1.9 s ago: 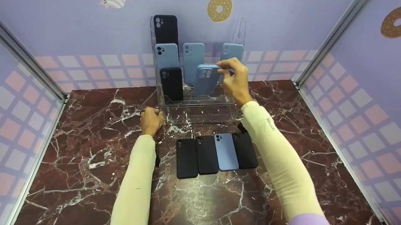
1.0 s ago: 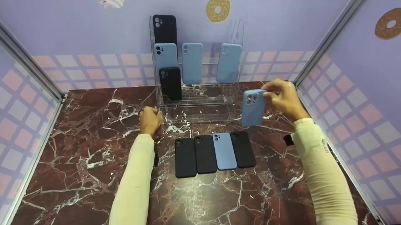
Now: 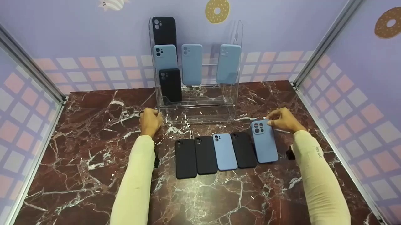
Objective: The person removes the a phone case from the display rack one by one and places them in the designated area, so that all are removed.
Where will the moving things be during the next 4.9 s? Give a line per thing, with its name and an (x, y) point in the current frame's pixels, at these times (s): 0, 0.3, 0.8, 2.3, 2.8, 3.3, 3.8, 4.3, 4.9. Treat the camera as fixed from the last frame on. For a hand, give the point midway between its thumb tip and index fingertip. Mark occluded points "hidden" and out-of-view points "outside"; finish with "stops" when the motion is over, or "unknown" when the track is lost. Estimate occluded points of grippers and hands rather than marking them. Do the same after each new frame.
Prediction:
blue phone case with large square camera cutout: (264, 141) (263, 145) (262, 146) (257, 148) stops
right hand: (265, 119) (263, 124) (261, 126) (254, 120) (228, 112) (196, 99) (178, 84) (173, 81) (174, 76)

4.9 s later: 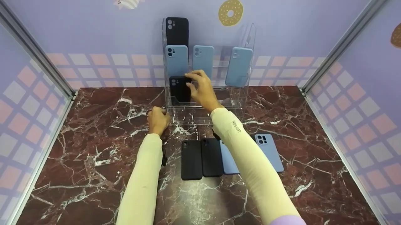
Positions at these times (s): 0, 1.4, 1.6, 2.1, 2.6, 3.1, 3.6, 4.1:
black phone case: (180, 89) (194, 87) (207, 94) (246, 107) (274, 118) (287, 130) (291, 142) (290, 150)
right hand: (185, 77) (206, 74) (218, 79) (255, 90) (283, 102) (294, 112) (295, 122) (290, 128)

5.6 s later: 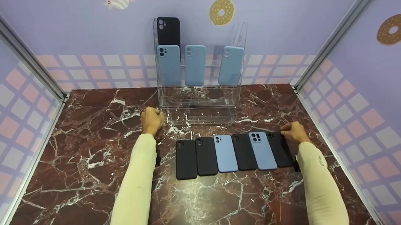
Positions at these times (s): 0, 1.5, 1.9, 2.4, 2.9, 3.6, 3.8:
left hand: (160, 111) (160, 110) (159, 110) (161, 110) (159, 101) (214, 65) (221, 60)
right hand: (279, 128) (232, 110) stops

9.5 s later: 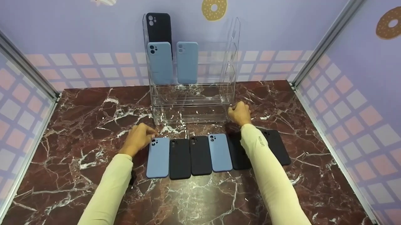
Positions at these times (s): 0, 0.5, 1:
left hand: (153, 130) (161, 82) (178, 54)

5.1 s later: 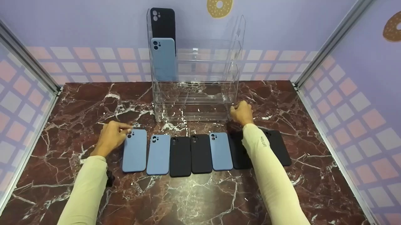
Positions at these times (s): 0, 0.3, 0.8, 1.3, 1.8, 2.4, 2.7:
left hand: (129, 126) (132, 129) (134, 130) (133, 130) (128, 91) (145, 51) (154, 44)

